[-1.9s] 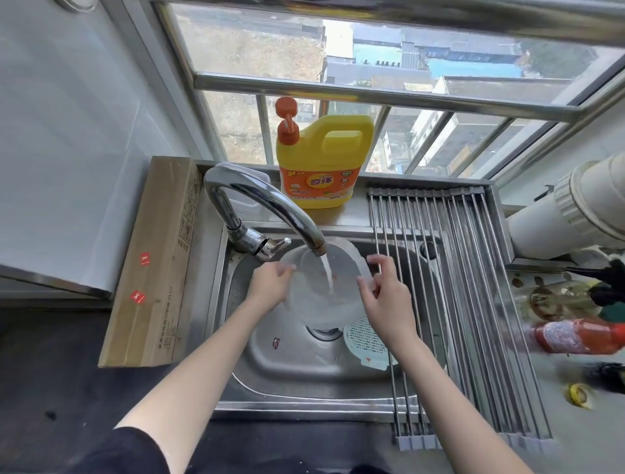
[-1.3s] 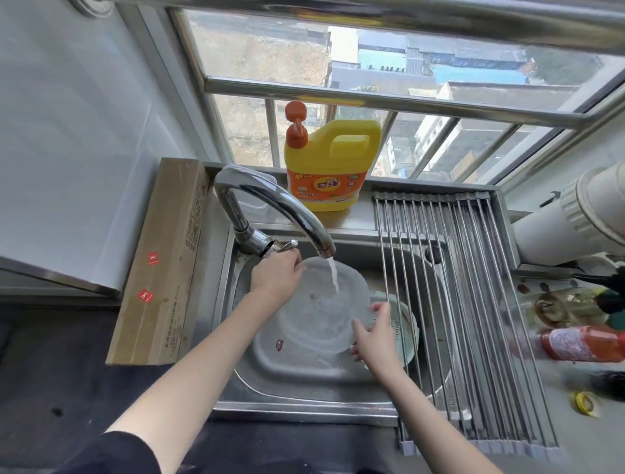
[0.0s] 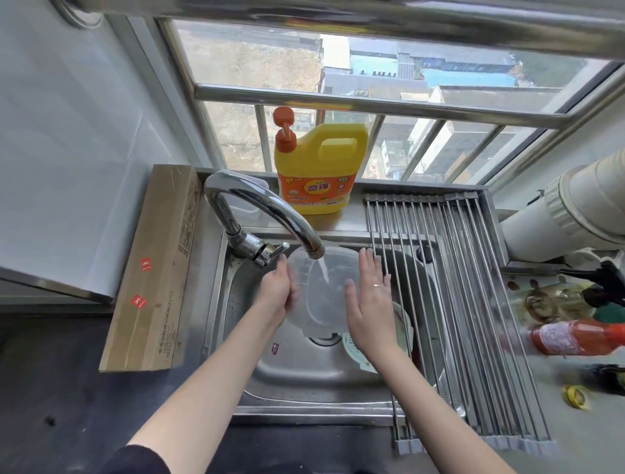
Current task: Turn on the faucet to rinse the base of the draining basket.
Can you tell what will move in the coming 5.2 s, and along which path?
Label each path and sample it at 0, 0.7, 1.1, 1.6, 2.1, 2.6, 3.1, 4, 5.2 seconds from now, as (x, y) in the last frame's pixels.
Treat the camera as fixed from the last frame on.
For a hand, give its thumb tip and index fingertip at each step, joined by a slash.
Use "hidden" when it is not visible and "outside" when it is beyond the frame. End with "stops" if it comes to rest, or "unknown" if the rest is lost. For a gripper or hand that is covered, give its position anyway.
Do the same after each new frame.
clear plastic basket base: (324, 290) (321, 295) (314, 301) (309, 293) (332, 287) (324, 312) (318, 305) (318, 267) (336, 278)
left hand: (284, 255)/(301, 273) (279, 290)/(269, 283) (276, 267)/(288, 275) (274, 275)/(284, 278) (302, 253)/(330, 264) (303, 259)/(312, 282) (291, 258)/(303, 270) (275, 269)/(304, 266) (292, 279)/(316, 278)
right hand: (348, 279)/(362, 250) (282, 292)/(280, 268) (283, 290)/(284, 277) (352, 244)/(324, 251) (363, 291)/(342, 284) (359, 266)/(341, 277) (352, 278)/(345, 291) (351, 287)/(334, 276) (374, 296)/(357, 289)

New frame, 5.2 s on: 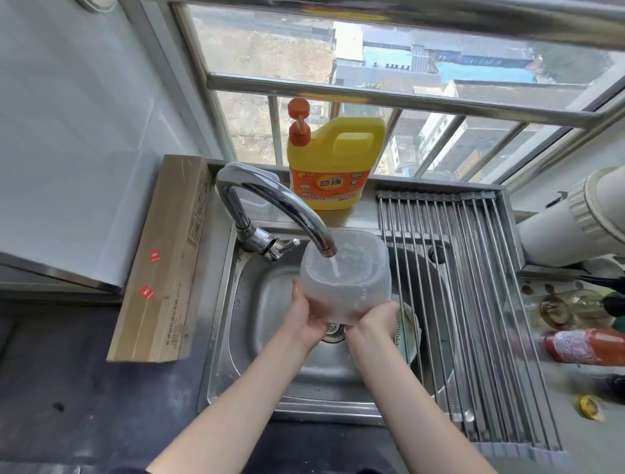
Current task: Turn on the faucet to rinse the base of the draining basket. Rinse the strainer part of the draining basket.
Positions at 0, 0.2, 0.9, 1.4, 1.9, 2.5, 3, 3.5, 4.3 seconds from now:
clear plastic basket base: (346, 277) (338, 278) (324, 318) (374, 328) (395, 333) (418, 328) (440, 231) stops
left hand: (301, 276)/(325, 276) (316, 304)/(321, 296) (291, 298)/(311, 291) (321, 292)/(331, 317) (291, 328)/(297, 339) (391, 304)/(394, 316) (420, 239)/(393, 226) (417, 233)/(392, 221) (340, 343)/(349, 313)
right hand: (385, 296)/(367, 288) (379, 277)/(352, 281) (380, 302)/(350, 312) (394, 329)/(392, 330) (457, 329)/(432, 345) (456, 362)/(449, 344) (483, 222)/(470, 220) (483, 224)/(498, 215) (358, 336)/(355, 333)

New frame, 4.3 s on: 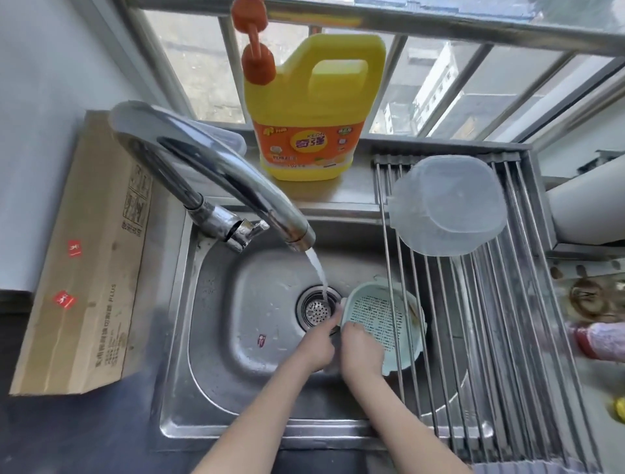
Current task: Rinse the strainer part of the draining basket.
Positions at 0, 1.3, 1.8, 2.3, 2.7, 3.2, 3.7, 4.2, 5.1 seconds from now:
mint green strainer basket: (384, 325) (306, 276) (313, 275) (333, 274) (348, 299) (354, 283) (340, 240) (335, 241) (322, 238)
left hand: (330, 341)/(340, 305) (280, 313)/(279, 338) (277, 316)/(290, 325) (267, 294)/(269, 323) (306, 278)/(294, 292) (311, 258)/(306, 308) (306, 266)/(327, 300) (305, 274)/(321, 294) (314, 265)/(334, 296)
right hand: (351, 333)/(348, 328) (302, 394)/(292, 362) (352, 310)/(362, 323) (368, 286)/(359, 288) (371, 272)/(379, 285) (347, 244)/(370, 232) (380, 319)/(372, 262) (327, 315)/(315, 262) (339, 298)/(339, 300)

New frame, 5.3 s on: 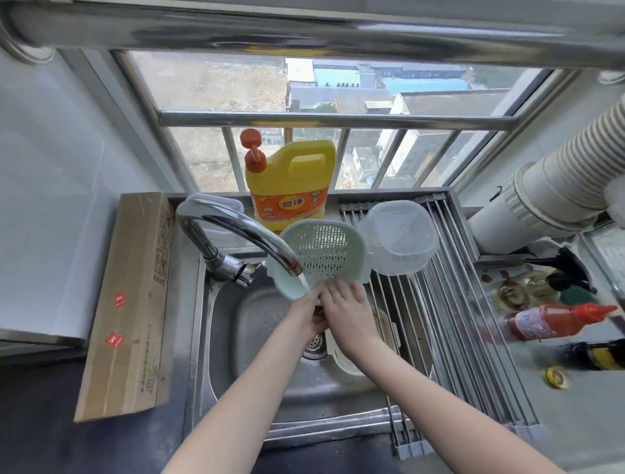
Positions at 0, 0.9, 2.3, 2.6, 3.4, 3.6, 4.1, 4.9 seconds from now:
mint green strainer basket: (318, 259) (327, 268) (317, 272) (305, 267) (317, 283) (312, 288) (316, 295) (304, 287)
left hand: (327, 280)/(334, 292) (307, 293)/(314, 303) (299, 306)/(299, 298) (301, 308)/(303, 301) (293, 319)/(298, 312) (286, 321)/(293, 322) (284, 329)/(294, 347) (274, 308)/(276, 317)
right hand: (337, 321)/(335, 300) (318, 320)/(314, 279) (329, 298)/(327, 263) (319, 317)/(297, 301) (328, 327)/(320, 324) (334, 325)/(315, 325) (303, 349)/(295, 332) (324, 332)/(300, 302)

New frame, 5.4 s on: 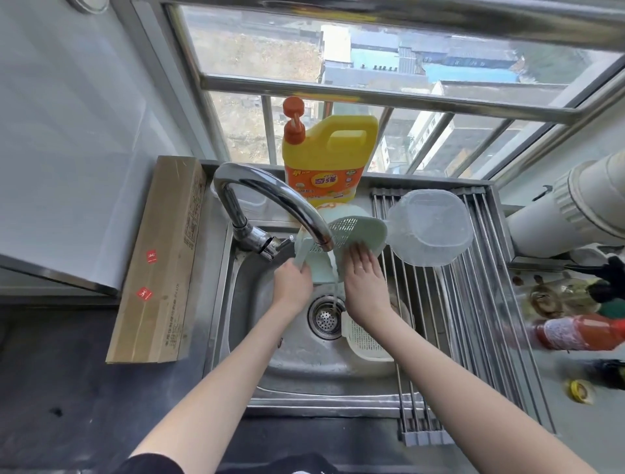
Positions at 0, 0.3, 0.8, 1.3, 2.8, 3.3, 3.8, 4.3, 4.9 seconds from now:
mint green strainer basket: (340, 244) (334, 262) (333, 270) (325, 281) (346, 236) (339, 263) (326, 265) (342, 262) (327, 258)
left hand: (307, 262)/(309, 272) (295, 280)/(302, 288) (295, 290)/(295, 295) (288, 295)/(288, 297) (325, 264)/(344, 272) (311, 289)/(308, 286) (310, 300)/(318, 295) (332, 301)/(347, 305) (324, 295)/(333, 298)
right hand: (351, 288)/(353, 246) (348, 299)/(336, 259) (329, 326)/(313, 283) (360, 289)/(342, 266) (326, 260)/(328, 273) (358, 309)/(353, 315) (373, 275)/(363, 254) (397, 283)/(379, 269) (370, 283)/(358, 261)

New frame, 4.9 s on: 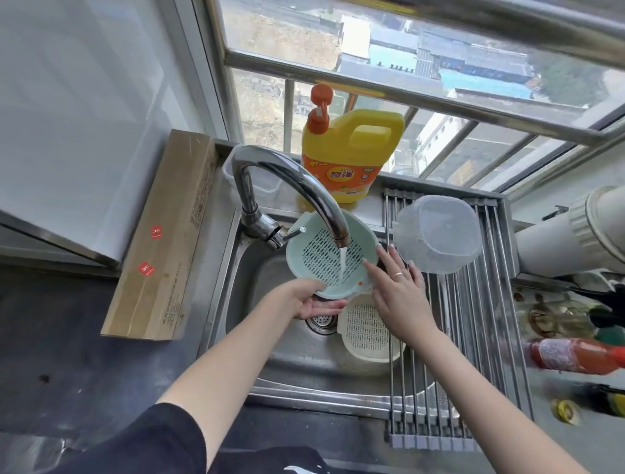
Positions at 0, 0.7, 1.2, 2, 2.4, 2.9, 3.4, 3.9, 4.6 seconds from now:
mint green strainer basket: (333, 253) (302, 275) (296, 282) (295, 286) (274, 292) (316, 281) (350, 302) (328, 296) (323, 280)
left hand: (327, 290)/(335, 295) (332, 297)/(345, 292) (330, 299)/(342, 292) (321, 311)/(335, 301) (303, 317)/(310, 312) (342, 307)/(343, 313) (310, 284)/(298, 282) (314, 262)/(327, 272) (312, 240)/(334, 260)
right hand: (375, 284)/(365, 260) (343, 261)/(350, 271) (330, 262)/(340, 269) (323, 290)/(330, 294) (362, 286)/(349, 263) (345, 283)/(366, 304) (376, 285)/(382, 312) (371, 238)/(361, 259) (326, 276)/(319, 248)

